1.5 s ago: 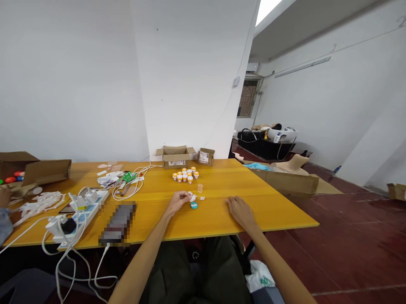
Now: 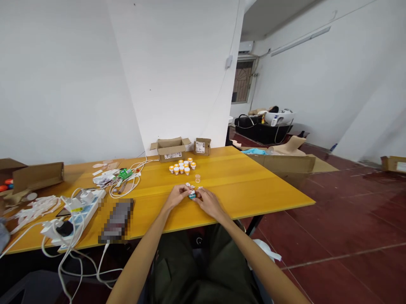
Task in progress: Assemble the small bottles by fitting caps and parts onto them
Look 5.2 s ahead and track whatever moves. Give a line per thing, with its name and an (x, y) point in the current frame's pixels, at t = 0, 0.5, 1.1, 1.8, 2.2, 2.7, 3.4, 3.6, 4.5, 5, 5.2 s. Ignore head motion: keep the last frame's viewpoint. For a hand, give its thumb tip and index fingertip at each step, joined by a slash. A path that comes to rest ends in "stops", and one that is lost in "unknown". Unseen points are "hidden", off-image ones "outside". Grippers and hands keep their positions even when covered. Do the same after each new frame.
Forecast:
left hand: (194, 192)/(190, 195) (195, 194)/(191, 197) (196, 196)/(192, 198) (196, 198)/(192, 199) (197, 197)/(193, 196) (196, 198)/(194, 195) (193, 199)/(193, 193) (192, 199)/(192, 192) (191, 197)/(191, 190) (190, 194)/(190, 186) (184, 187)/(188, 182)
right hand: (194, 199)/(193, 198) (194, 198)/(192, 197) (195, 198)/(192, 197) (195, 199)/(193, 199) (196, 200)/(193, 200) (195, 199)/(192, 198) (205, 191)/(200, 188) (202, 190)/(198, 188) stops

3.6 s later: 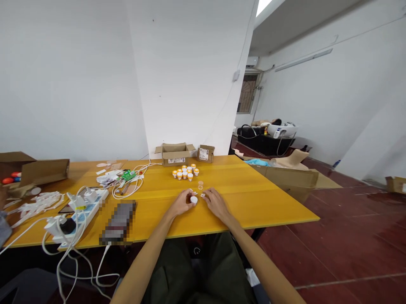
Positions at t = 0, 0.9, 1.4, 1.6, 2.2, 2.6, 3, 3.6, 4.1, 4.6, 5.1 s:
small white and red packet: (202, 195) (202, 194) (202, 193) (203, 194) (202, 194) (196, 189) (192, 186) (194, 186) (194, 186) hidden hidden
left hand: (194, 205)/(195, 198) (193, 203)/(194, 196) (192, 200)/(193, 191) (187, 193)/(190, 188) (189, 191)/(191, 191) (189, 188)/(188, 187) (189, 188)/(189, 185) (192, 188)/(193, 183) stops
right hand: (204, 197)/(200, 195) (202, 196)/(199, 197) (204, 195)/(199, 196) (204, 194)/(199, 194) (202, 196)/(197, 194) (195, 191)/(191, 190) (192, 188)/(187, 187) stops

